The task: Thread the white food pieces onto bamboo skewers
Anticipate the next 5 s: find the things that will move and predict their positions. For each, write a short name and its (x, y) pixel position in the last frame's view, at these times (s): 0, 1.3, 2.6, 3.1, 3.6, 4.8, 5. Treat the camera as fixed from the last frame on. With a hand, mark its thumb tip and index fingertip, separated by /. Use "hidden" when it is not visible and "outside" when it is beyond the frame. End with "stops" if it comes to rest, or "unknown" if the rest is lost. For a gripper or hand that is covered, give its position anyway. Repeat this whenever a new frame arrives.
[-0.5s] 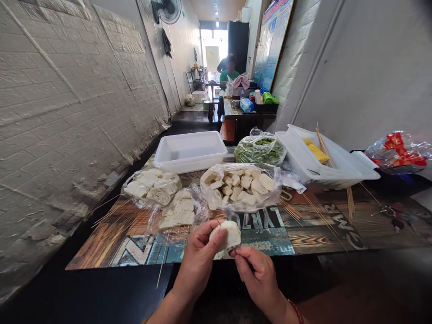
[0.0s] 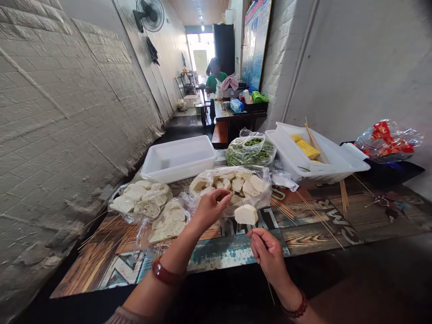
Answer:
bamboo skewer with white food slice: (246, 215) (247, 217) (208, 255) (207, 254) (207, 252) (215, 256) (221, 260)
white food slice: hidden (216, 200) (184, 228) (182, 230) (181, 231) (185, 246) (190, 251)
left hand: (231, 198)/(233, 197) (216, 210)/(213, 198) (182, 229)/(185, 227) (180, 234)/(185, 224) (178, 237)/(184, 224) (183, 242)/(198, 236) (187, 249)/(203, 242)
right hand: (253, 234)/(248, 238) (254, 235)/(248, 240) (216, 279)/(215, 285) (215, 280)/(214, 284) (214, 275)/(215, 280) (223, 277)/(221, 284) (225, 279)/(222, 285)

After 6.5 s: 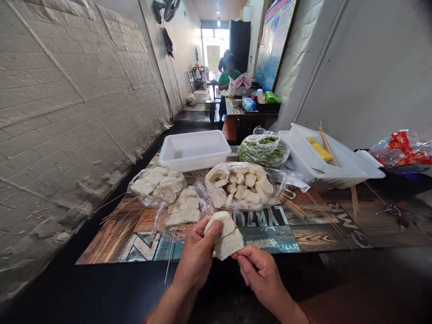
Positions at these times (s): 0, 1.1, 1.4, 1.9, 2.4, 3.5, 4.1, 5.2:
bamboo skewer with white food slice: (229, 244) (271, 209) (270, 210) (265, 213) (250, 241) (236, 246) (235, 246) (234, 242)
white food slice: (221, 225) (267, 194) (266, 195) (261, 198) (241, 223) (226, 228) (226, 228) (227, 224)
small white food piece: hidden (224, 180) (225, 173) (235, 186) (227, 198) (208, 209) (209, 211) (214, 210)
left hand: (224, 221)/(229, 219) (223, 181)/(223, 183) (226, 172)/(223, 174) (230, 181)/(233, 179) (232, 205)/(226, 191) (203, 209)/(206, 201) (206, 212)/(208, 205) (214, 212)/(214, 209)
right hand: (238, 255)/(231, 263) (277, 220)/(268, 223) (275, 221)/(268, 224) (271, 224)/(264, 228) (258, 250)/(251, 260) (243, 257)/(238, 267) (242, 257)/(238, 267) (238, 249)/(235, 259)

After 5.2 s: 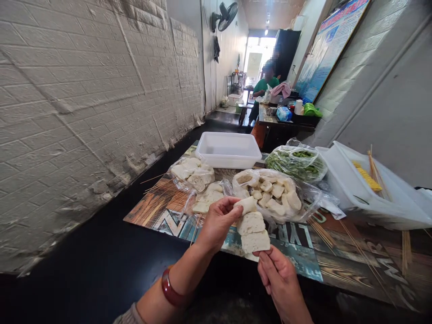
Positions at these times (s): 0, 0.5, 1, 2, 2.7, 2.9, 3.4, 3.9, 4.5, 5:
bamboo skewer with white food slice: (255, 242) (257, 242) (256, 248) (239, 245) (243, 231) (235, 231) (215, 224) (223, 215) (219, 215) (218, 216)
white food slice: (251, 223) (253, 226) (251, 231) (234, 227) (238, 214) (230, 214) (210, 211) (222, 203) stops
small white food piece: (246, 205) (246, 209) (243, 212) (225, 210) (234, 198) (224, 199) (207, 200) (221, 192) stops
left hand: (247, 207)/(245, 205) (249, 210)/(247, 209) (247, 212)/(251, 205) (231, 208)/(238, 210) (201, 192)/(204, 188) (203, 198)/(203, 190) (199, 182)/(200, 187) (210, 206)/(208, 215) (225, 228)/(224, 236) unknown
right hand: (260, 250)/(253, 258) (260, 247)/(256, 258) (257, 251)/(253, 264) (248, 263)/(243, 270) (249, 256)/(246, 262) (243, 254)/(241, 264) (223, 244)/(220, 256) (224, 232)/(219, 241) (216, 236)/(212, 244) (233, 209)/(235, 213)

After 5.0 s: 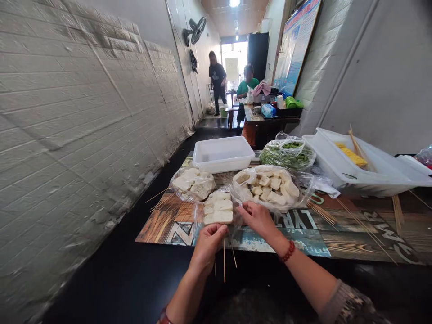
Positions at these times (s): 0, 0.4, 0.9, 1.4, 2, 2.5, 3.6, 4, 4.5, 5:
bamboo skewer with white food slice: (226, 217) (225, 218) (233, 220) (242, 220) (245, 217) (247, 217) (241, 217) (247, 214) (244, 213) (245, 212)
white food slice: (225, 206) (225, 206) (233, 209) (237, 209) (240, 206) (240, 208) (236, 208) (241, 206) (239, 204) hidden
small white food piece: (224, 195) (224, 196) (233, 199) (233, 200) hidden hidden hidden hidden hidden hidden
clear plastic bag of finished skewers: (217, 209) (219, 211) (229, 213) (231, 215) (235, 216) (234, 213) (234, 219) (239, 216) (238, 214) (238, 209)
right hand: (239, 209)/(241, 212) (243, 197)/(245, 203) (245, 188)/(239, 185) (262, 221)/(258, 223) (254, 230)/(248, 227) (260, 228)/(251, 228) (253, 229)/(247, 232) (258, 227)/(255, 229) (255, 225)/(251, 226) (260, 214)/(262, 202)

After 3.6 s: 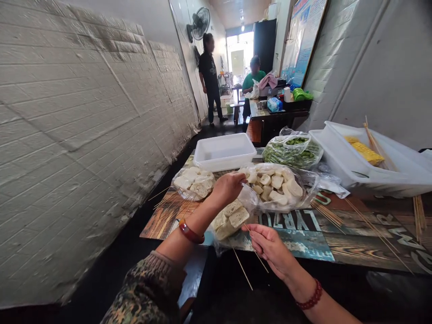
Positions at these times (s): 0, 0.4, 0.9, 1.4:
clear plastic bag of finished skewers: (230, 219) (235, 217) (235, 214) (236, 209)
left hand: (243, 181)/(245, 186) (248, 183)/(249, 188) (228, 201)/(231, 197) (238, 217)/(242, 203)
right hand: (248, 231)/(243, 232) (253, 228)/(251, 230) (251, 226)/(248, 226) (257, 215)/(260, 202)

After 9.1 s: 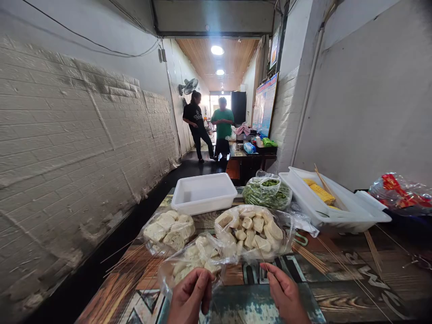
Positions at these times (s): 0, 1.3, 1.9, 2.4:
bare bamboo skewer: (262, 257) hidden (292, 289) (290, 288)
left hand: (208, 269)/(213, 284) (242, 269)/(241, 281) (265, 235)/(266, 238) (255, 226)/(248, 218)

